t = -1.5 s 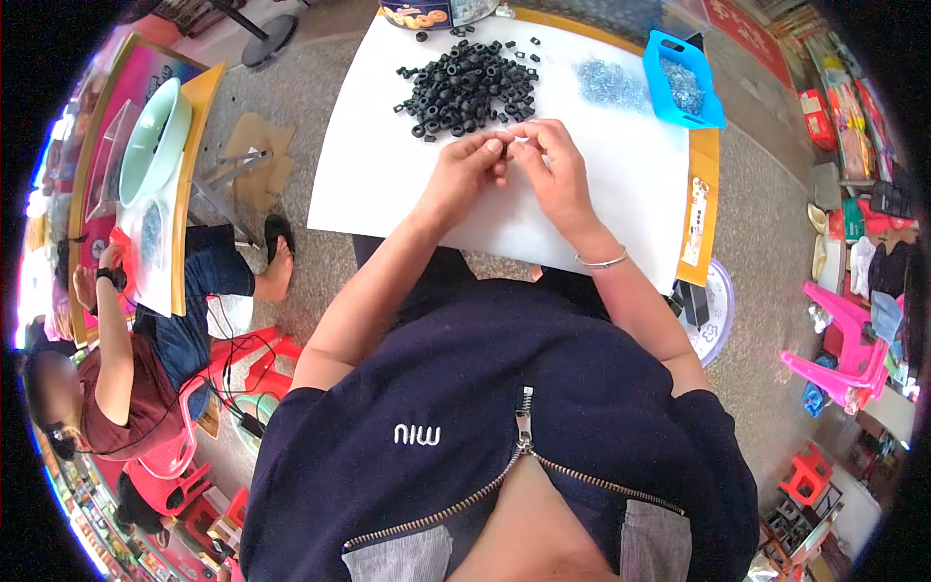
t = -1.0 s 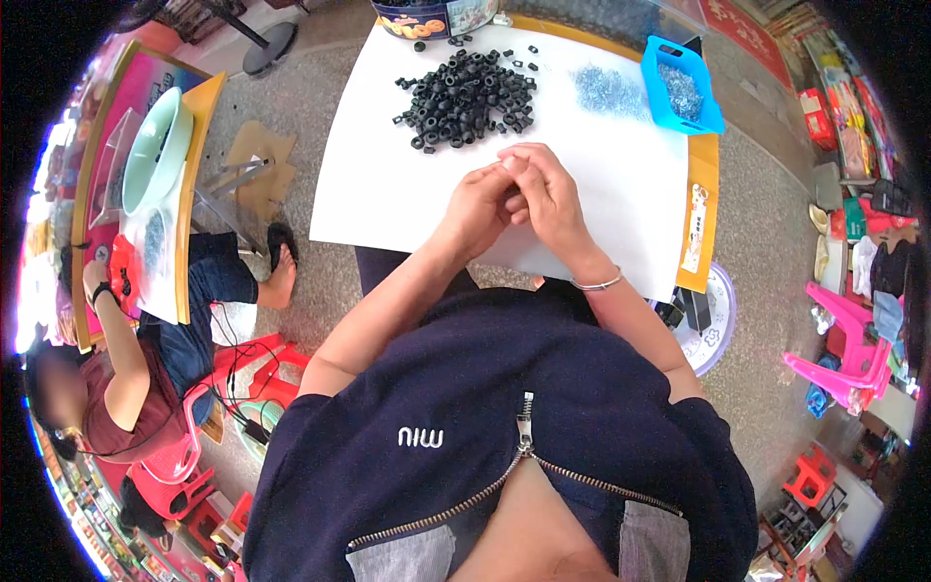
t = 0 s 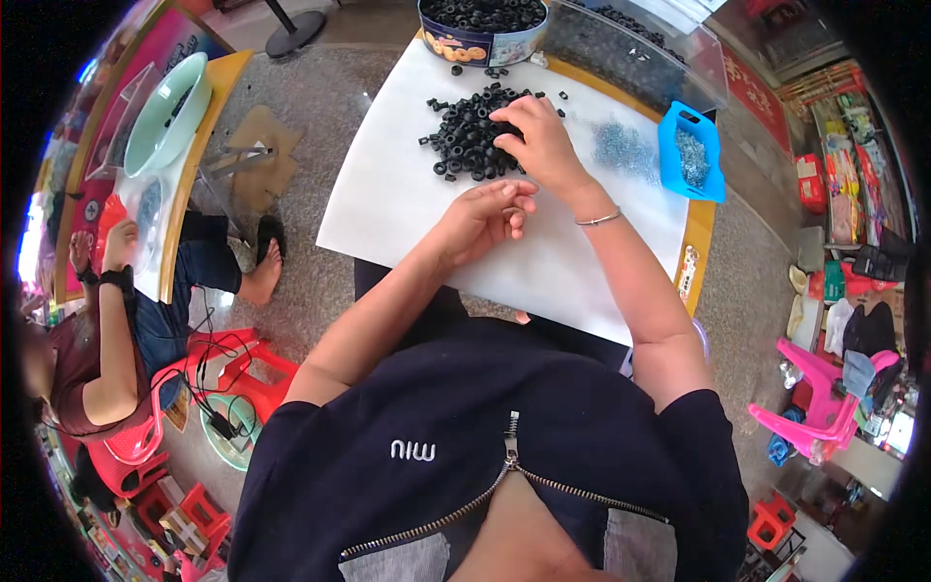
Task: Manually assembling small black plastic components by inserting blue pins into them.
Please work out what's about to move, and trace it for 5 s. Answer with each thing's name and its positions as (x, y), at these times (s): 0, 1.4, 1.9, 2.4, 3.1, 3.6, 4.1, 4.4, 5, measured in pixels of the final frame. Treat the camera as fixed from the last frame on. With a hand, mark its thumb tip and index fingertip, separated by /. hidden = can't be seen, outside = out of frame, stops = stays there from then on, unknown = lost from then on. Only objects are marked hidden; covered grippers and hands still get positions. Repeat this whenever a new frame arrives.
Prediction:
right hand: (502, 137)/(500, 118) (601, 176)/(600, 165) (595, 194)/(594, 188) (593, 179)/(593, 172) (613, 210)/(612, 203) (621, 211)/(623, 209) (598, 208)/(599, 205) (602, 191)/(603, 182) (546, 191)/(539, 193)

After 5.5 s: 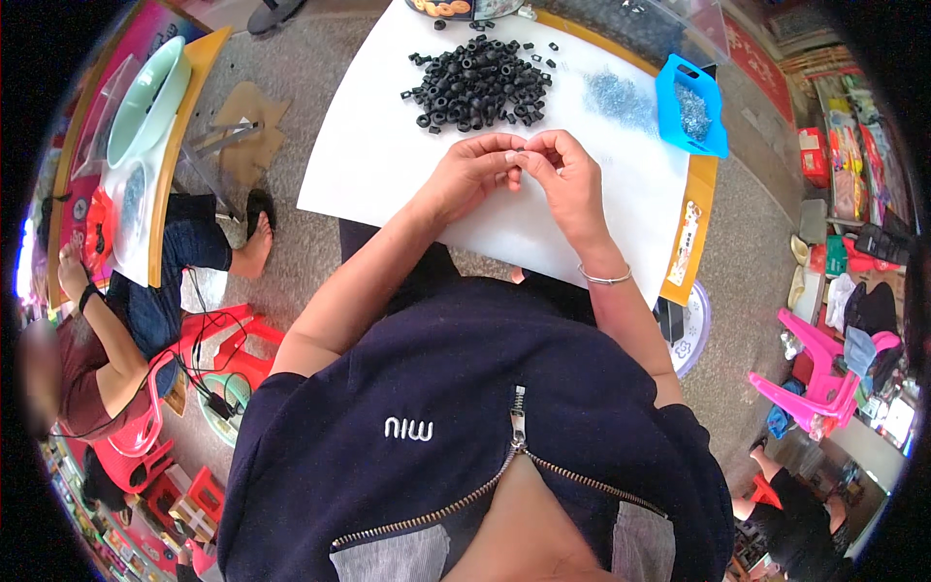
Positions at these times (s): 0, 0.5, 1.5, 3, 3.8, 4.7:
right hand: (525, 154)/(531, 153) (556, 118)/(555, 112) (541, 152)/(532, 140) (540, 152)/(536, 138) (539, 158)/(528, 143) (531, 171)/(526, 163)

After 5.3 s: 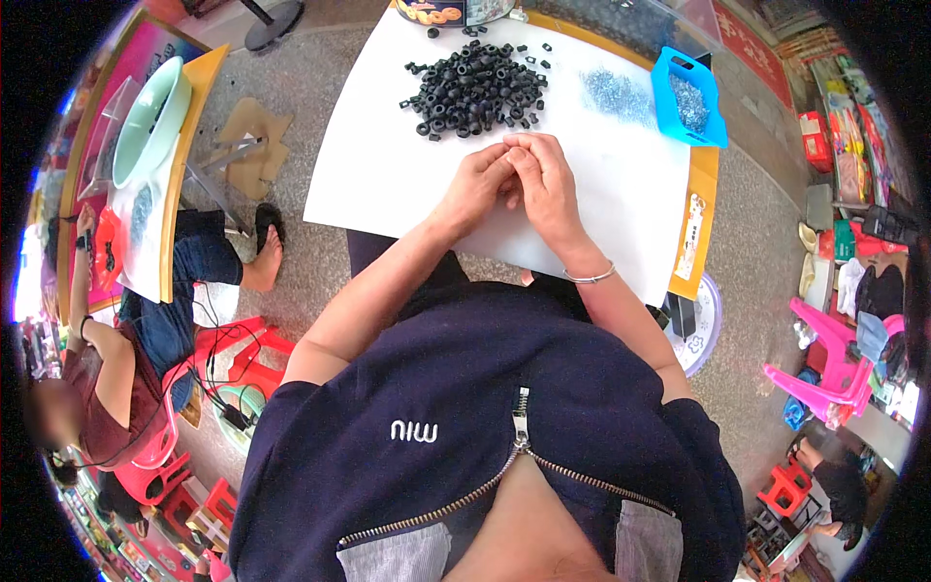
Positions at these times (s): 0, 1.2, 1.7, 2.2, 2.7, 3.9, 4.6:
black plastic housing: hidden hidden (534, 173) (538, 178) (616, 183) hidden hidden
left hand: (516, 152)/(530, 163) (545, 181)/(558, 191) (520, 155)/(545, 163) (527, 159)/(550, 158) (615, 169)/(616, 186) (629, 181)/(633, 194) (627, 181)/(631, 194)
right hand: (520, 148)/(515, 141) (559, 153)/(527, 166) (551, 145)/(521, 151) (551, 184)/(544, 177) (618, 191)/(618, 181) (704, 188)/(703, 175) (723, 114)/(718, 104)

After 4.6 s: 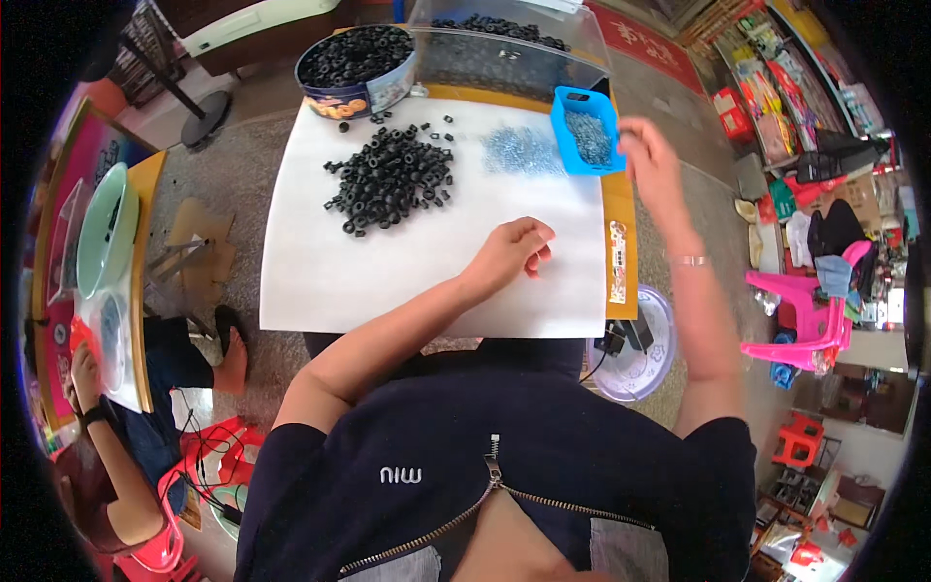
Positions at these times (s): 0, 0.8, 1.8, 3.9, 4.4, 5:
left hand: (545, 232)/(552, 242) (423, 245)/(435, 244) (427, 229)/(442, 225) (414, 238)/(431, 226) (413, 235)/(428, 221) (417, 233)/(431, 219)
right hand: (626, 139)/(619, 131) (424, 177)/(422, 169) (466, 237)/(461, 231) (433, 202)/(430, 193) (437, 204)/(437, 196) (444, 225)/(440, 220)

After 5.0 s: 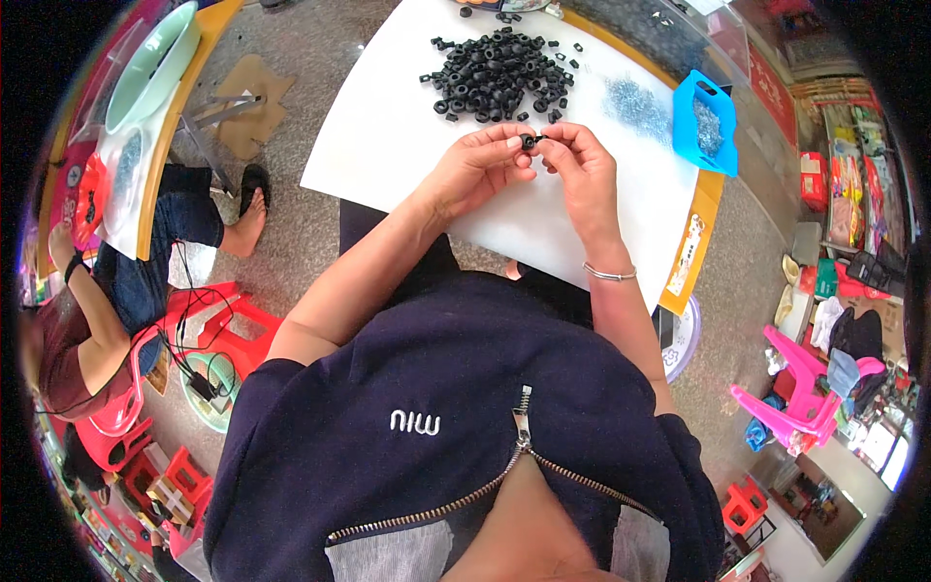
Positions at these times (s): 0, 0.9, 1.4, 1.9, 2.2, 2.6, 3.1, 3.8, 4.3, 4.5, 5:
black plastic housing: (527, 141) (530, 143) (533, 146) (535, 149) (537, 151) (539, 158) hidden hidden (558, 140) hidden hidden
left hand: (514, 139)/(531, 131) (517, 138)/(534, 132) (521, 142)/(535, 139) (524, 144)/(538, 144) (531, 149)/(540, 147) (530, 151)/(541, 150) (536, 155)/(547, 156) (543, 165)/(554, 165) (527, 133)/(550, 151) (523, 125)/(550, 142) (533, 135)/(553, 148)
right hand: (546, 142)/(542, 136) (547, 147)/(543, 134) (550, 149)/(546, 136) (552, 153)/(547, 142) (553, 157)/(549, 146) (551, 164)/(547, 153) (544, 169)/(544, 157) (545, 144)/(523, 141) (554, 150)/(554, 134) (615, 53)/(617, 38) (557, 105)/(559, 95)

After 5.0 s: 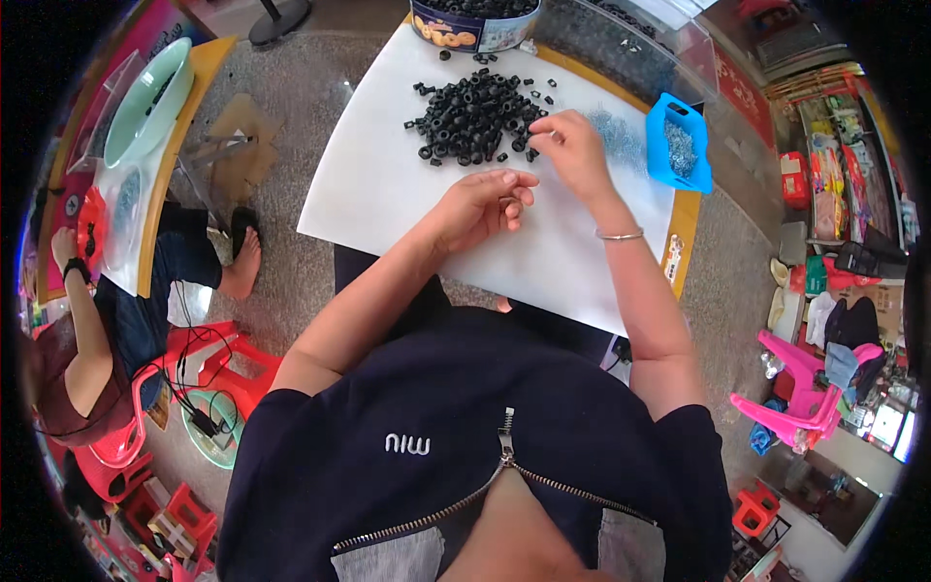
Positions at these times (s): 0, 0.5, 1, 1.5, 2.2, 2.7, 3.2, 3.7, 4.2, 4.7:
black plastic housing: (531, 154) (525, 162) (504, 177) (511, 182) (513, 183) (508, 178) (503, 173) (510, 174) (515, 178) (519, 182)
left hand: (512, 174)/(532, 184) (505, 167)/(524, 171) (492, 168)/(513, 171) (499, 170)/(518, 179) (502, 170)/(520, 175) (518, 188)/(532, 200) (491, 166)/(515, 165) (499, 172)/(516, 168) (502, 174)/(519, 171) (508, 178)/(521, 175)
right hand: (534, 141)/(536, 131) (533, 170)/(528, 156) (579, 197)/(580, 181) (601, 182)/(606, 167) (530, 187)/(526, 183) (528, 202)/(531, 197) (511, 160)/(507, 149) (531, 180)/(530, 170) (534, 183)/(527, 173) (534, 187)/(530, 179)

